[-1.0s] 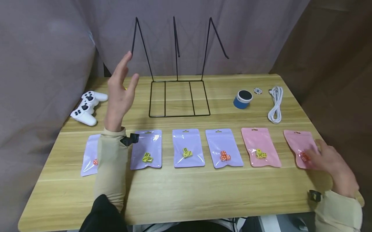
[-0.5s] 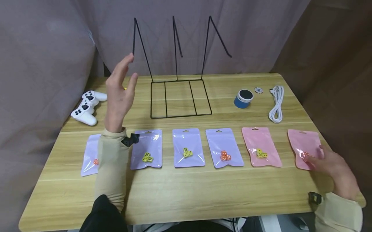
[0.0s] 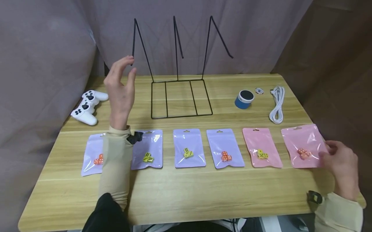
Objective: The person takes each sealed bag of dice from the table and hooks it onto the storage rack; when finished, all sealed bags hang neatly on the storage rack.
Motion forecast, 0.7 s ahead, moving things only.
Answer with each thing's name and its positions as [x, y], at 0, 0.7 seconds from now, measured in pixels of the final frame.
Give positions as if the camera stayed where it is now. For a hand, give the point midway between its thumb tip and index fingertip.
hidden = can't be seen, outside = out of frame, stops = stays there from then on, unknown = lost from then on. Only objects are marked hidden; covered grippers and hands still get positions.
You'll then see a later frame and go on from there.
pink bag of orange dice: [305, 146] [293, 113]
right hand: [328, 148] [316, 124]

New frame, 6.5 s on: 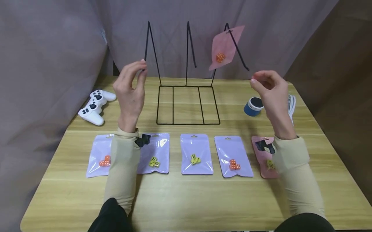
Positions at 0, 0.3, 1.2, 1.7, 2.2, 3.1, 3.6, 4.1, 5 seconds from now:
pink bag of yellow dice: [266, 158] [266, 158] [266, 158] [266, 158] [266, 158] [273, 156] [274, 154] [273, 146] [259, 127]
right hand: [257, 79] [261, 93] [272, 132] [286, 146] [290, 157] [290, 164] [293, 162] [291, 154] [277, 134]

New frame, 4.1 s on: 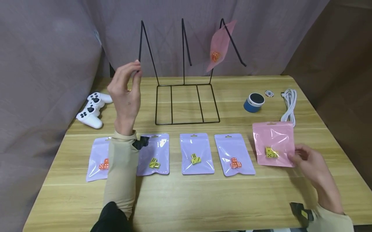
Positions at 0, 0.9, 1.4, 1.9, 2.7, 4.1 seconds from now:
pink bag of yellow dice: [274, 144] [258, 126] [254, 114] [249, 104] [242, 92] [236, 80]
right hand: [292, 151] [278, 131] [271, 121] [265, 112] [258, 103] [252, 92]

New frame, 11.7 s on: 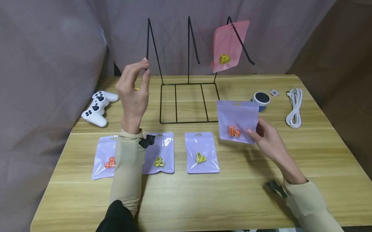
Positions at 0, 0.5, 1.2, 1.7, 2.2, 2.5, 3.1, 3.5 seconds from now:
purple bag of orange dice: [238, 122] [226, 110] [211, 96] [203, 88] [200, 82] [198, 76] [194, 63] [190, 53]
right hand: [252, 125] [241, 112] [225, 100] [219, 93] [216, 87] [214, 82] [208, 73] [204, 63]

